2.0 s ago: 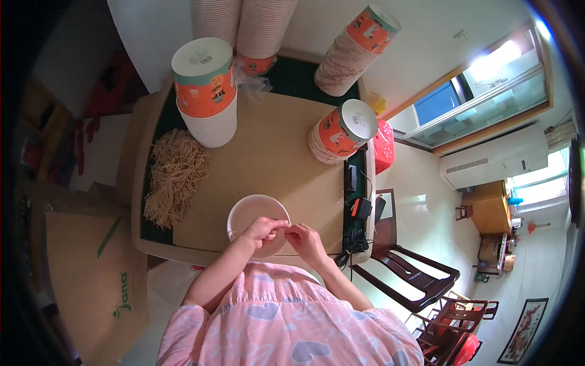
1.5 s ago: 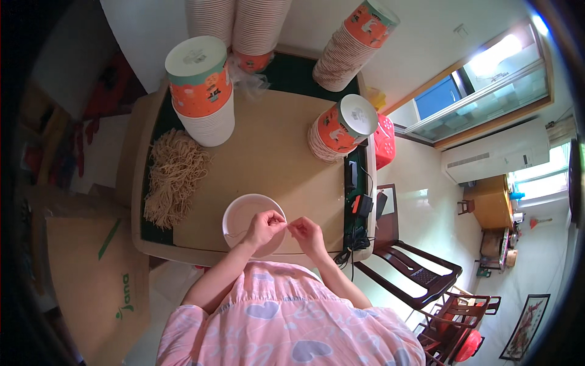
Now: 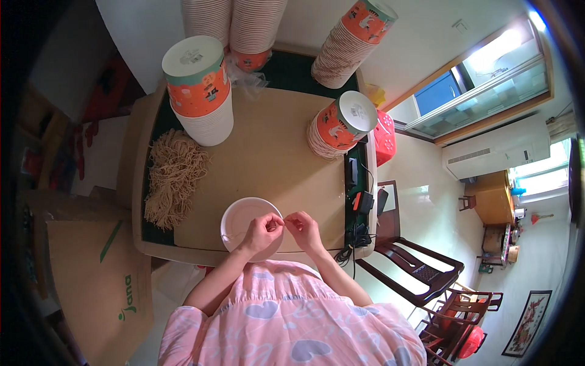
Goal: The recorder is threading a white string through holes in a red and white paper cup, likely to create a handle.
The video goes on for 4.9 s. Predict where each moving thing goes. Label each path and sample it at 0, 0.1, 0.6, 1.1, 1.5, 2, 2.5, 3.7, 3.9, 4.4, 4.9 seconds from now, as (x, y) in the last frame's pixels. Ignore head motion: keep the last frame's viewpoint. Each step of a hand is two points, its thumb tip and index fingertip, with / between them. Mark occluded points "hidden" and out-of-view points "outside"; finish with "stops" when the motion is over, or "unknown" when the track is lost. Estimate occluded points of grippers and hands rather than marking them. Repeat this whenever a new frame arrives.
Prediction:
thin beige string: (283, 221) (283, 222) (282, 222) (280, 223) (279, 223) (280, 222) (280, 223) (274, 226) stops
left hand: (281, 226)/(281, 225) (281, 224)/(281, 224) (280, 224)/(279, 224) (276, 225)/(276, 224) (276, 225)/(276, 223) (278, 222)/(277, 220) (278, 224)/(278, 223) (270, 226)/(269, 225) stops
right hand: (287, 221)/(288, 219) (287, 222)/(286, 220) (285, 226)/(286, 224) (286, 224)/(284, 223) (282, 229)/(283, 225) (283, 224)/(283, 225) (282, 227)/(283, 226) (278, 231)/(278, 224) stops

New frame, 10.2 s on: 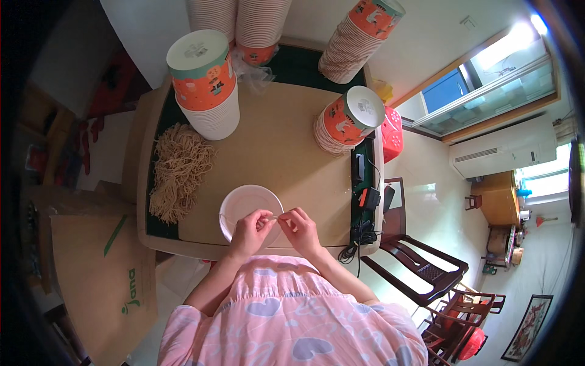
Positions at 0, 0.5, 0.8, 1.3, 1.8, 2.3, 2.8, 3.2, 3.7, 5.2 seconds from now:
orange and white paper cup: (250, 215) (255, 219) (257, 227) (261, 229) (256, 232) (261, 232) (260, 231) (257, 229) (256, 230) (364, 107)
thin beige string: (275, 217) (288, 230) (290, 233) (290, 210) (225, 215) (228, 239) (228, 223) (223, 212) (222, 210) hidden
left hand: (271, 221)/(269, 220) (286, 237)/(286, 236) (288, 240)/(290, 240) (237, 215)/(237, 196) (226, 210)/(229, 213) (231, 218)/(236, 221) (236, 222)/(228, 216) (225, 214)/(224, 219) (222, 214)/(222, 216) (323, 94)/(323, 91)
right hand: (281, 222)/(282, 220) (288, 223)/(287, 221) (291, 221)/(288, 219) (289, 210)/(290, 206) (275, 207)/(276, 208) (283, 212)/(278, 212) (282, 221)/(279, 219) (281, 221)/(278, 222) (281, 222)/(280, 215) (377, 127)/(379, 118)

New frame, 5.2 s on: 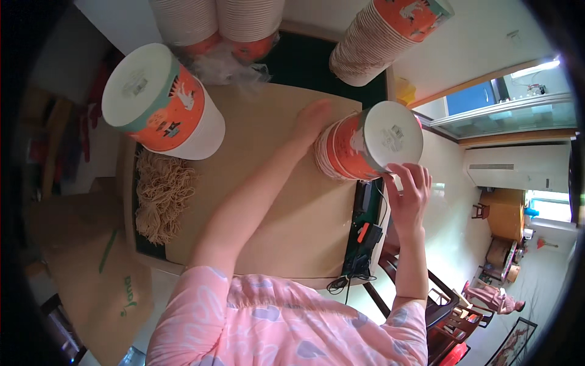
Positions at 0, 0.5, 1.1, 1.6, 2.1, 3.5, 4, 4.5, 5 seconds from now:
orange and white paper cup: (377, 142) (368, 142) (364, 145) stops
orange and white paper cup: (155, 101) (155, 101) (155, 101) (156, 98) (156, 94) (149, 82) (119, 77) (276, 230) (264, 245)
left hand: (327, 109)/(328, 102) (228, 214)/(231, 214) (166, 177)/(170, 174) (141, 132)/(143, 131) (139, 131)/(143, 131) (121, 130)/(125, 129) (102, 143)/(107, 137) (161, 225)/(161, 222) (166, 186)/(165, 185)
right hand: (389, 176)/(394, 166) (367, 168)/(368, 160) (267, 157)/(262, 149) (206, 119)/(208, 120) (202, 118)/(203, 120) (190, 113)/(192, 118) (179, 109)/(178, 101) (270, 271)/(268, 270) (283, 319)/(286, 314)

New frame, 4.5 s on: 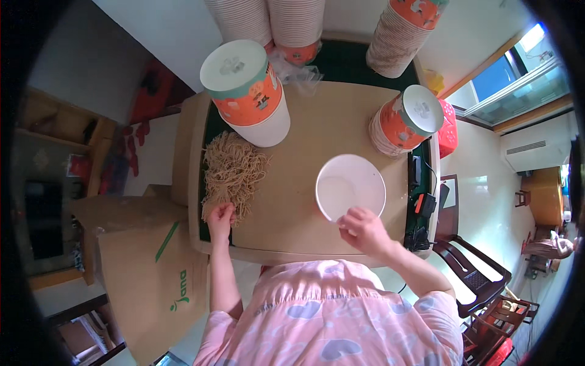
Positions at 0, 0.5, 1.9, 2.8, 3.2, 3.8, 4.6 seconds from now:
orange and white paper cup: (350, 189) (338, 207) (338, 207) (338, 207) (337, 203) (308, 212) (321, 210)
thin beige string: hidden hidden (230, 223) (328, 253) (324, 240) (313, 234) (345, 227)
left hand: (230, 207)/(230, 204) (238, 169)/(235, 170) (221, 241)/(219, 241) (322, 253)/(320, 251) (312, 227)/(312, 225) (311, 236)/(314, 225) (341, 226)/(341, 225)
right hand: (346, 230)/(344, 226) (372, 246)/(375, 239) (445, 297)/(436, 303) (342, 238)/(334, 242) (326, 244)/(325, 243) (320, 234)/(317, 234) (342, 227)/(338, 228)

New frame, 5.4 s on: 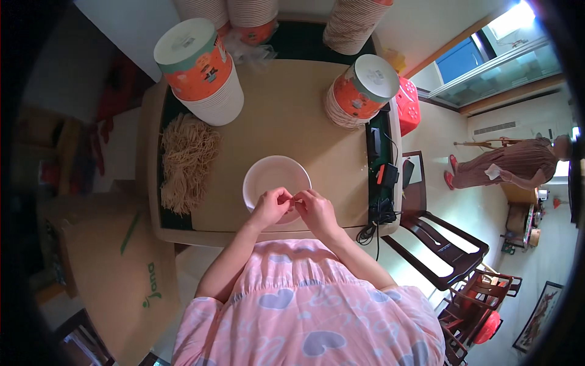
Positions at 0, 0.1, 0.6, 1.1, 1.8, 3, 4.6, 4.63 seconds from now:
left hand: (289, 200)/(290, 201) (289, 199)/(291, 200) (299, 195)/(299, 188) (296, 196)/(297, 189) (300, 200)/(301, 200) (293, 190)/(294, 203) (298, 207)/(299, 203) (298, 207)/(299, 204)
right hand: (299, 204)/(297, 199) (299, 203)/(299, 200) (302, 209)/(302, 205) (307, 208)/(308, 205) (312, 200)/(311, 188) (301, 205)/(307, 204) (305, 196)/(304, 200) (305, 196)/(304, 200)

